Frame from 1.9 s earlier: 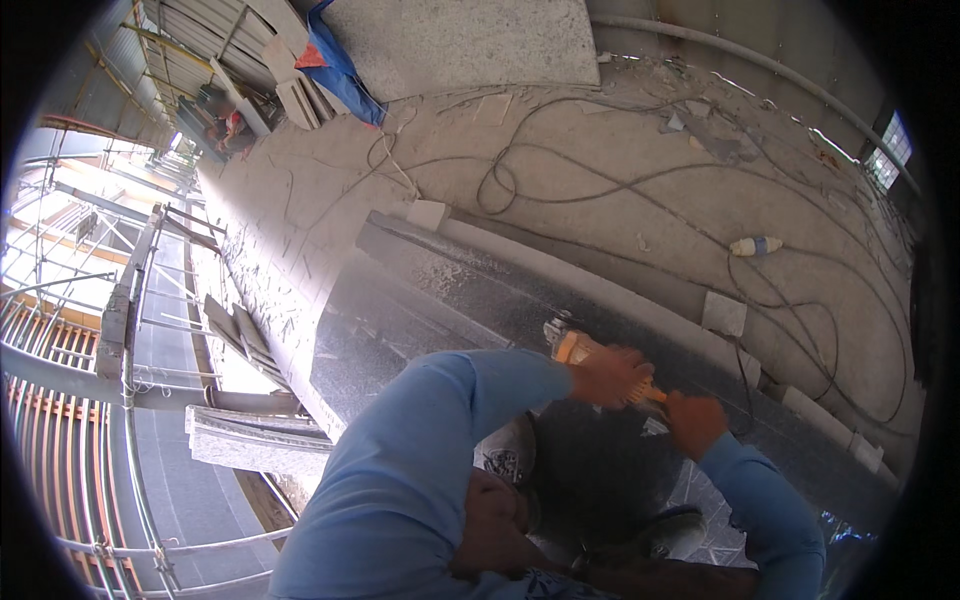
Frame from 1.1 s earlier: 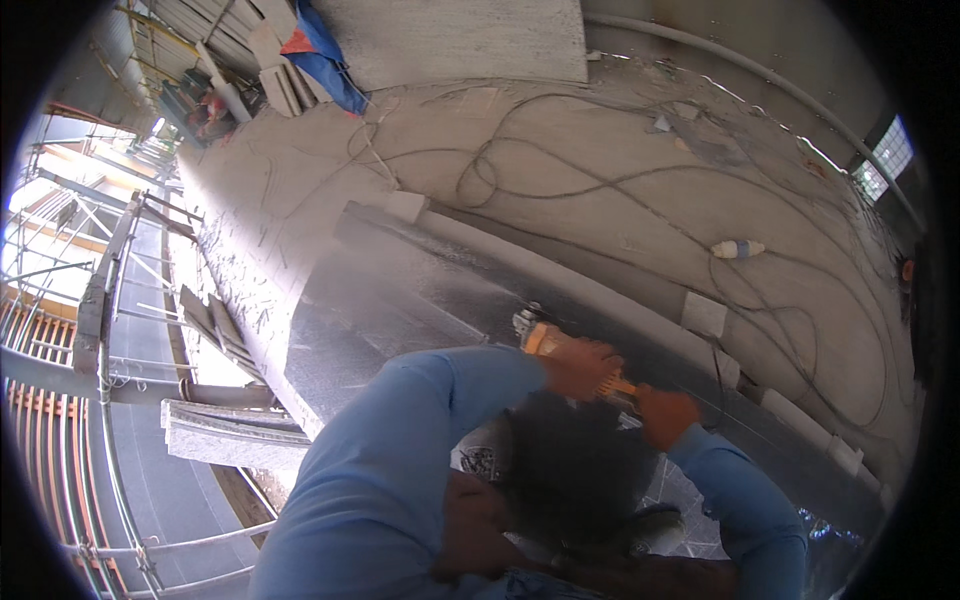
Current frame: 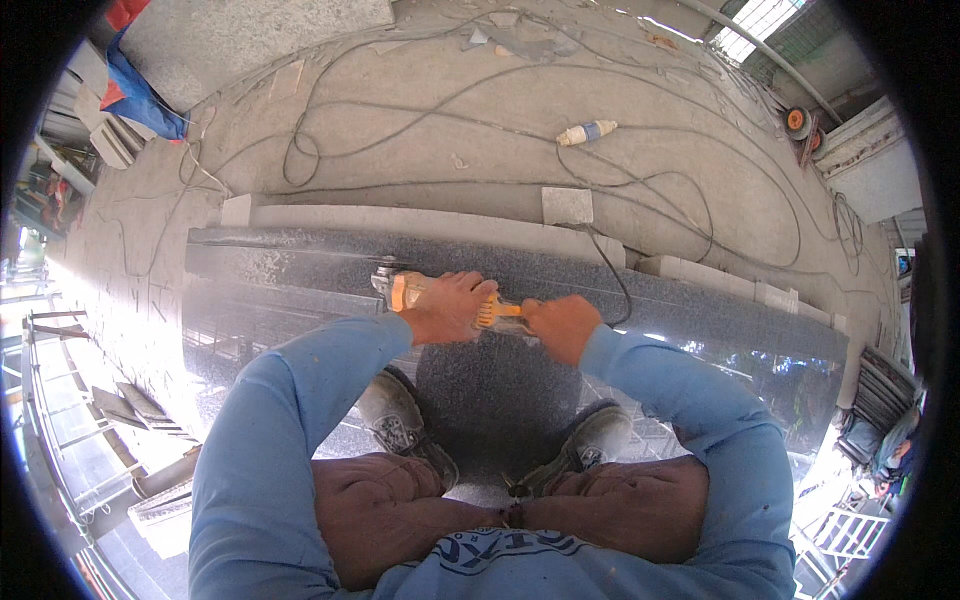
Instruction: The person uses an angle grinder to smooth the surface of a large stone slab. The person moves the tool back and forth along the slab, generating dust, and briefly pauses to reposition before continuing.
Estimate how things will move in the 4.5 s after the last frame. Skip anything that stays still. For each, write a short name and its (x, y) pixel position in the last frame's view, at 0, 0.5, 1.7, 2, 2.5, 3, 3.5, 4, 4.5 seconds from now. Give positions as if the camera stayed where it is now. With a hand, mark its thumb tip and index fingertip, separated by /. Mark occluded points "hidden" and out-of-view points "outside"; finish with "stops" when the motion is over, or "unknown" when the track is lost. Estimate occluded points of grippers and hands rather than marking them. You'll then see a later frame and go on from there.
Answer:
orange corded angle grinder: (438, 298) (425, 293) (428, 295) (442, 299) (447, 300) (435, 295) (457, 303) (441, 299) (448, 301)
left hand: (477, 331)/(494, 288) (461, 325)/(475, 282) (466, 326)/(479, 283) (479, 330)/(495, 288) (487, 332)/(503, 288) (472, 323)/(486, 283) (496, 335)/(512, 290) (482, 331)/(494, 287) (487, 333)/(502, 289)
right hand: (539, 325)/(539, 316) (518, 320)/(518, 310) (523, 320)/(525, 311) (539, 326)/(540, 318) (550, 328)/(547, 315) (536, 323)/(529, 307) (562, 335)/(558, 319) (539, 325)/(537, 315) (547, 327)/(547, 318)

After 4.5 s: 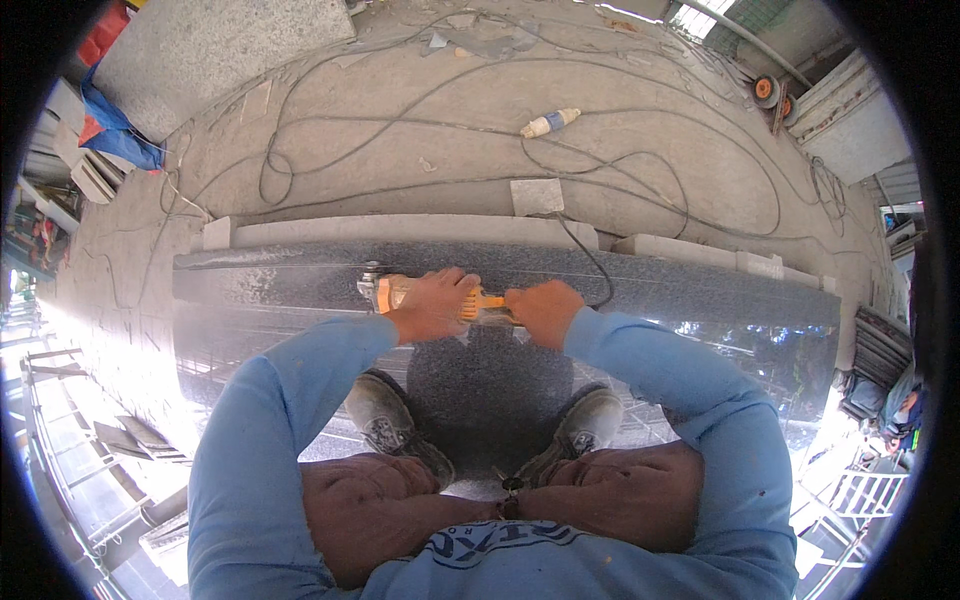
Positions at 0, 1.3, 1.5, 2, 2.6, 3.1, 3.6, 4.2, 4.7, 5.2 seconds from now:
orange corded angle grinder: (422, 298) (425, 298) (436, 300) (430, 298) (421, 297) (439, 298) (420, 296) (445, 299) (430, 297) (440, 298)
left hand: (463, 326)/(474, 282) (467, 328)/(478, 283) (477, 330)/(491, 283) (471, 327)/(483, 281) (462, 325)/(474, 281) (480, 328)/(493, 281) (464, 328)/(474, 281) (489, 327)/(502, 282) (474, 330)/(485, 282) (484, 327)/(496, 282)
right hand: (520, 314)/(520, 306) (531, 318)/(524, 305) (540, 318)/(539, 309) (532, 315)/(531, 305) (522, 312)/(518, 303) (545, 316)/(541, 305) (522, 313)/(518, 301) (552, 316)/(550, 305) (533, 313)/(531, 303) (548, 315)/(545, 305)

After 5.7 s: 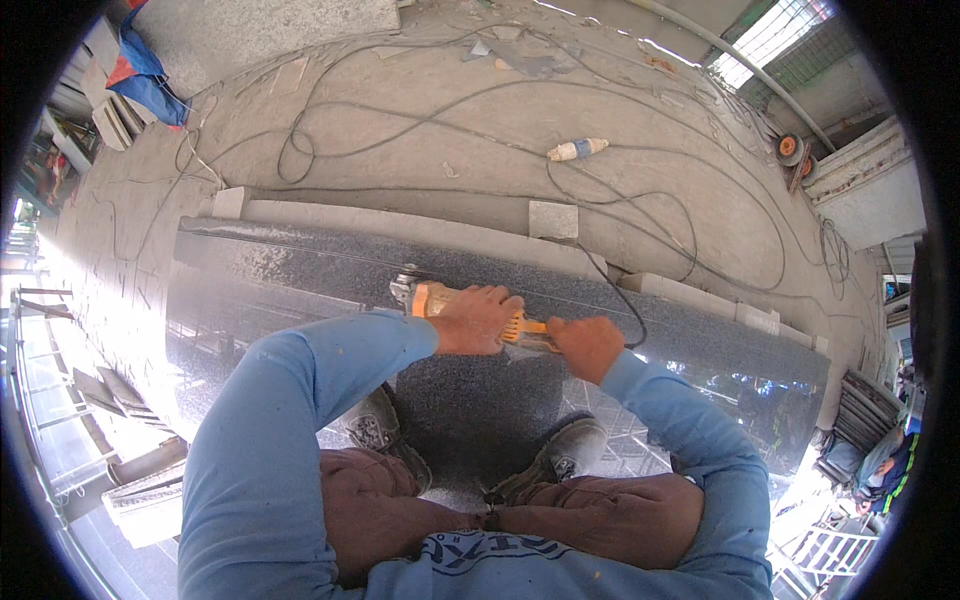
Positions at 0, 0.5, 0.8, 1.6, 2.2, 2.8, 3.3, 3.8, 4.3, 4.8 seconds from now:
orange corded angle grinder: (458, 310) (443, 306) (435, 301) (452, 308) (437, 302) (461, 311) (441, 306) (461, 311) (456, 310) (444, 303)
left hand: (498, 347)/(518, 303) (482, 338)/(501, 298) (474, 338)/(490, 295) (490, 344)/(509, 300) (475, 338)/(493, 297) (500, 346)/(520, 304) (480, 340)/(497, 299) (499, 345)/(520, 304) (496, 344)/(515, 303) (481, 339)/(500, 297)
right hand: (564, 345)/(562, 334) (547, 336)/(545, 326) (535, 332)/(532, 322) (560, 340)/(554, 327) (537, 332)/(535, 322) (568, 348)/(565, 333) (543, 335)/(542, 325) (568, 345)/(564, 333) (561, 342)/(560, 332) (546, 336)/(541, 325)

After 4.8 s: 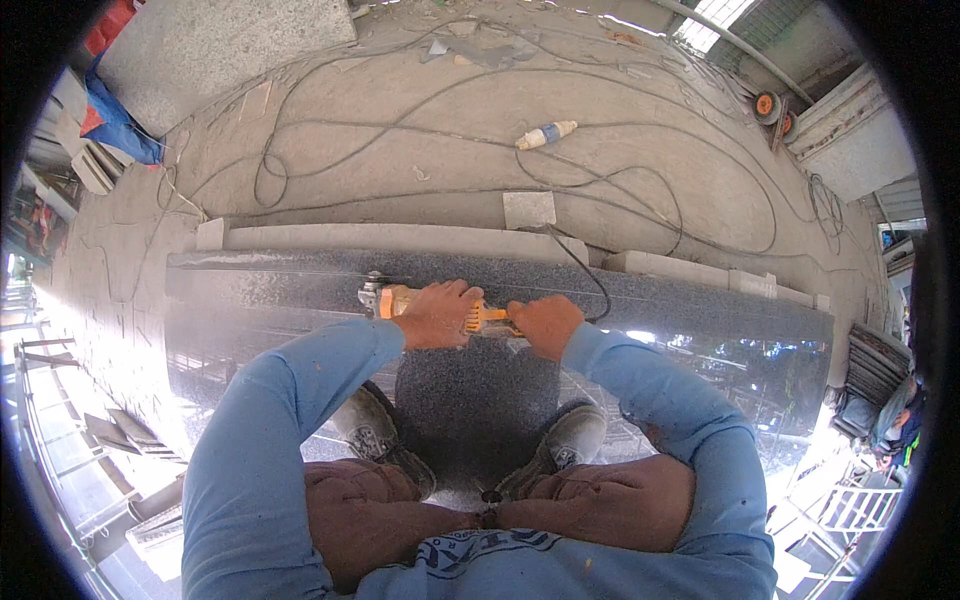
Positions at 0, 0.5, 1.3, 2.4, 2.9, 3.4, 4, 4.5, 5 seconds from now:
orange corded angle grinder: (423, 307) (446, 313) (429, 311) (430, 311) (438, 313) (458, 314) (427, 309) (451, 314) (453, 315)
left hand: (465, 338)/(479, 295) (488, 342)/(505, 298) (471, 340)/(483, 298) (471, 340)/(484, 297) (481, 343)/(497, 300) (504, 343)/(517, 299) (468, 339)/(481, 297) (495, 345)/(511, 301) (499, 346)/(514, 300)
right hand: (528, 328)/(522, 318) (556, 334)/(552, 321) (532, 331)/(529, 320) (532, 332)/(530, 323) (544, 336)/(543, 326) (575, 339)/(566, 323) (532, 332)/(527, 321) (563, 340)/(558, 327) (568, 340)/(561, 326)

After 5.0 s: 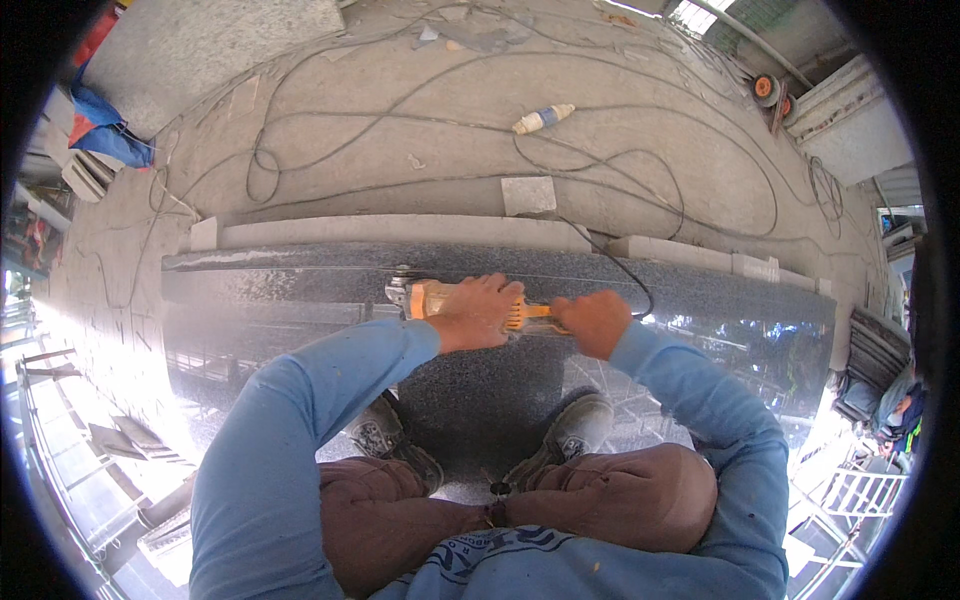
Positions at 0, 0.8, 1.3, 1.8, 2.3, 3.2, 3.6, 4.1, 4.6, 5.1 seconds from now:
left hand: (504, 336)/(518, 288) (491, 334)/(504, 289) (502, 336)/(517, 292) (483, 332)/(495, 289) (502, 334)/(516, 290) (494, 334)/(504, 292) (492, 331)/(504, 287) (517, 334)/(532, 289) (492, 330)/(503, 287) (519, 338)/(534, 292)
right hand: (574, 328)/(566, 314) (556, 324)/(552, 313) (571, 327)/(565, 315) (546, 320)/(543, 312) (569, 330)/(566, 315) (559, 324)/(553, 314) (557, 321)/(554, 311) (586, 325)/(582, 314) (555, 319)/(551, 310) (590, 327)/(583, 314)

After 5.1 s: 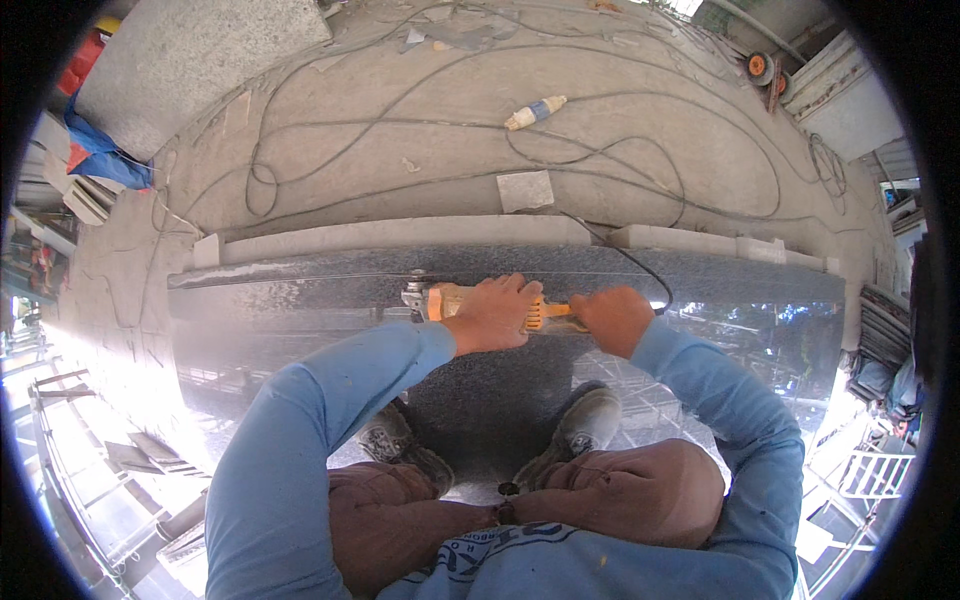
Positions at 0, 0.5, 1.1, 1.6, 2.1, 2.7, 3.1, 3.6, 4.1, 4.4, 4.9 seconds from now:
right hand: (592, 321)/(585, 309) (583, 320)/(579, 308) (573, 319)/(567, 308) (599, 320)/(593, 308) (574, 319)/(568, 307) (593, 322)/(587, 310) (608, 324)/(599, 308) (576, 321)/(571, 311) (580, 322)/(574, 310) (612, 326)/(602, 311) (595, 323)/(587, 310)

